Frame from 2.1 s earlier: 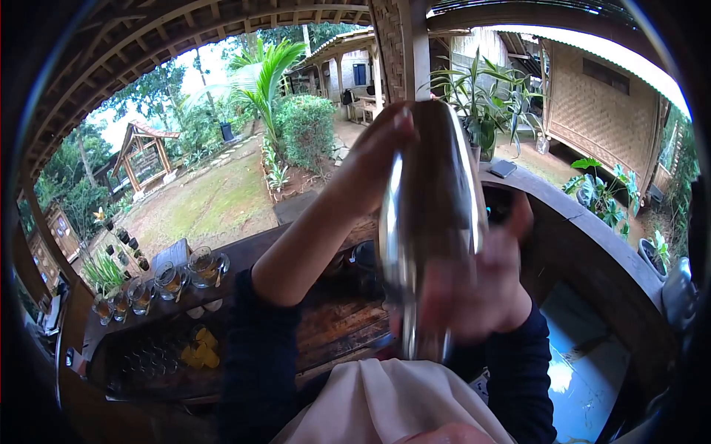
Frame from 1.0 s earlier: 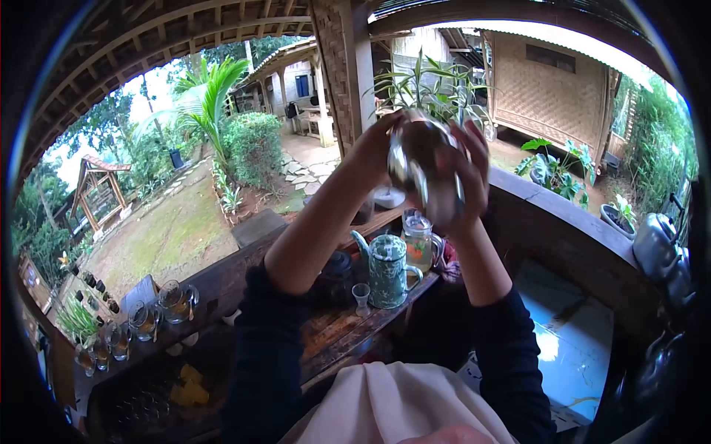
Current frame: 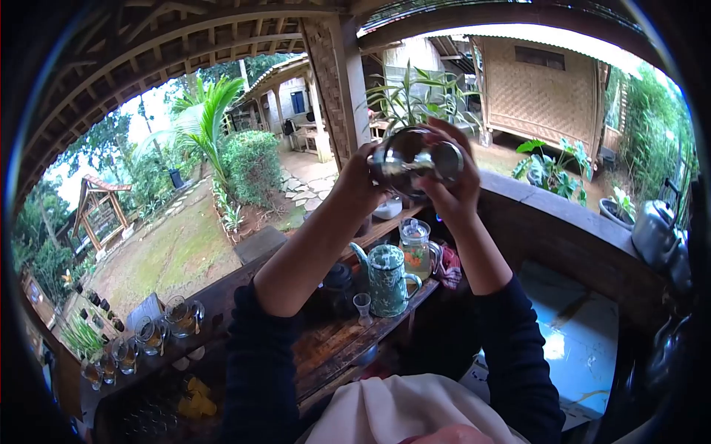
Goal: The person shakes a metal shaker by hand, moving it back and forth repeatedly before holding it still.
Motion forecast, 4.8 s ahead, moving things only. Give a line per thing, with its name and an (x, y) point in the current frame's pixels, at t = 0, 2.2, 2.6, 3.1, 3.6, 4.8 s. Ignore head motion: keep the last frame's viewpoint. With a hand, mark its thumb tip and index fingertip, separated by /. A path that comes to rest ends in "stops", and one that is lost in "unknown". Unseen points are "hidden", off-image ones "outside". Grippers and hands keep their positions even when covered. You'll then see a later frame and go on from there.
stainless steel cocktail shaker: (413, 162) (396, 194) (387, 202) (356, 203) (301, 229) (112, 441)
left hand: (397, 156)/(405, 147) (398, 192)/(404, 182) (366, 174)/(388, 165) (347, 192)/(362, 185) (273, 213)/(301, 199) (88, 424)/(92, 392)
right hand: (408, 199)/(426, 144) (396, 209)/(407, 177) (392, 228)/(399, 188) (360, 237)/(366, 195) (292, 267)/(293, 221) unknown

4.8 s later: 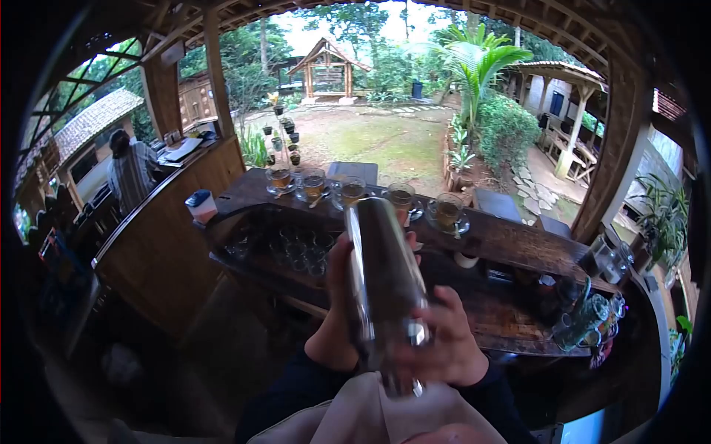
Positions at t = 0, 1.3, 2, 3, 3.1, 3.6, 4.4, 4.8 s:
stainless steel cocktail shaker: (386, 286) (396, 275) (360, 315) (337, 342) (347, 333) (448, 312) (441, 322) (379, 280)
left hand: (338, 241)/(388, 218) (420, 303)/(377, 280) (388, 343)/(336, 353) (371, 407)/(295, 406) (384, 383)/(305, 377) (478, 348)/(444, 335) (483, 347)/(456, 362) (416, 316)/(352, 276)
right hand: (393, 358)/(397, 342) (426, 230)/(384, 233) (382, 256)/(325, 232) (360, 308)/(329, 251) (370, 286)/(342, 252) (460, 267)/(430, 240) (467, 269)/(408, 250) (434, 262)/(397, 249)

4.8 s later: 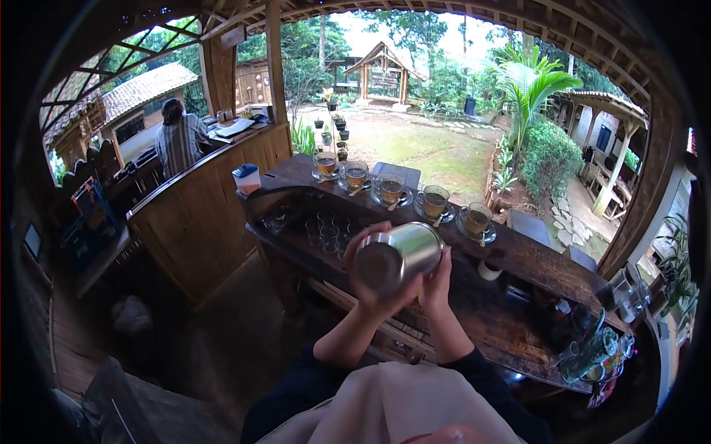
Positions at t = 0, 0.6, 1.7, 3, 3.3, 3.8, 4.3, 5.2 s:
stainless steel cocktail shaker: (398, 255) (368, 303) (467, 334) (360, 291) (376, 261) (409, 277) (465, 309) (358, 253)
left hand: (424, 287)/(374, 236) (399, 344)/(313, 313) (473, 372)/(444, 366) (382, 335)/(316, 317) (390, 286)/(357, 240) (440, 316)/(394, 277) (490, 350)/(447, 320) (376, 264)/(328, 244)
right hand: (451, 251)/(421, 237) (425, 265)/(393, 230) (499, 315)/(460, 246) (408, 258)/(372, 216) (398, 232)/(369, 231) (441, 234)/(411, 232) (502, 239)/(448, 222) (386, 220)/(358, 229)

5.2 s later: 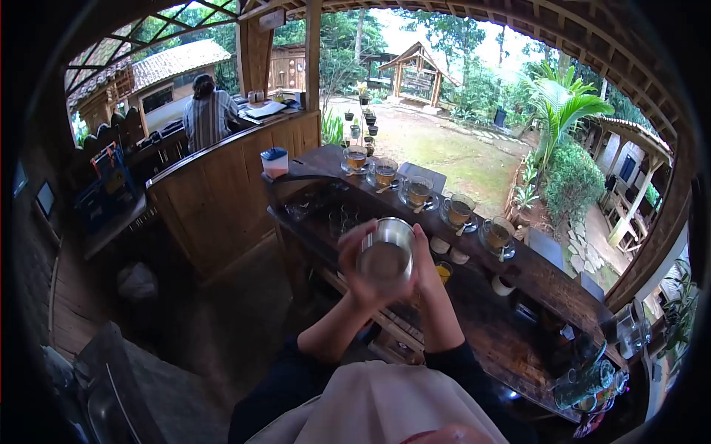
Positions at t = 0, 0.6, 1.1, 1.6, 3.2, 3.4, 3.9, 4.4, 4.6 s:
stainless steel cocktail shaker: (387, 253) (369, 317) (385, 206) (410, 253) (592, 330) (618, 301) (675, 336) hidden hidden
left hand: (406, 268)/(363, 242) (395, 361)/(321, 338) (327, 192)/(356, 171) (380, 218)/(421, 215) (604, 264)/(629, 287) (627, 261)/(632, 284) unknown
right hand: (416, 224)/(387, 228) (423, 259)/(394, 226) (432, 254)/(456, 232) (391, 322)/(393, 318) (554, 366)/(560, 378) (611, 323)/(635, 304) unknown

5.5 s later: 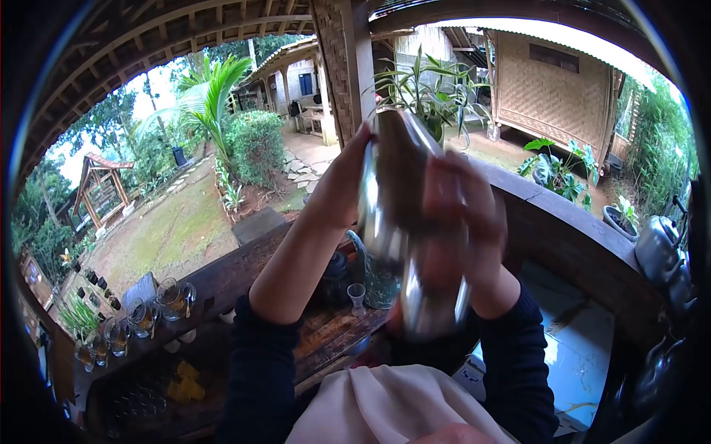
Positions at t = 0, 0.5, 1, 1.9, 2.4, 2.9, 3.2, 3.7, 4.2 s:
stainless steel cocktail shaker: (409, 211) (404, 221) (293, 280) (115, 365) (96, 411) (95, 429) hidden hidden hidden
left hand: (358, 123)/(404, 135) (359, 121)/(405, 129) (267, 187)/(315, 180) (110, 346)/(116, 332) (90, 398)/(94, 384) (91, 426)/(93, 406) unknown
right hand: (418, 241)/(422, 219) (394, 269)/(414, 237) (299, 358)/(283, 371) (119, 397)/(97, 375) unknown

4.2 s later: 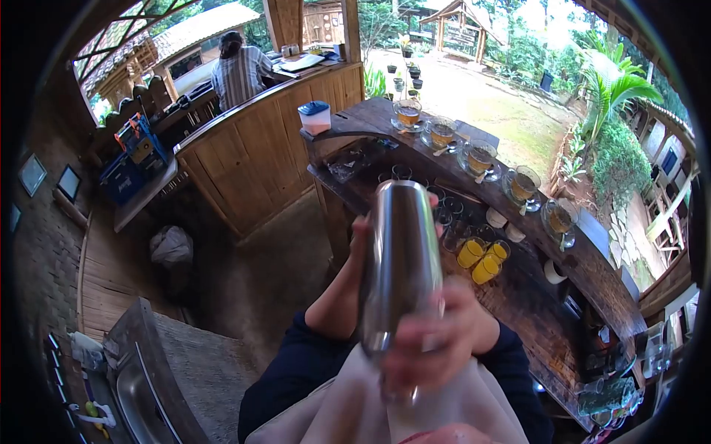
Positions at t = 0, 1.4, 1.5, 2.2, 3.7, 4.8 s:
stainless steel cocktail shaker: (401, 277) hidden hidden hidden (499, 242) (614, 287)

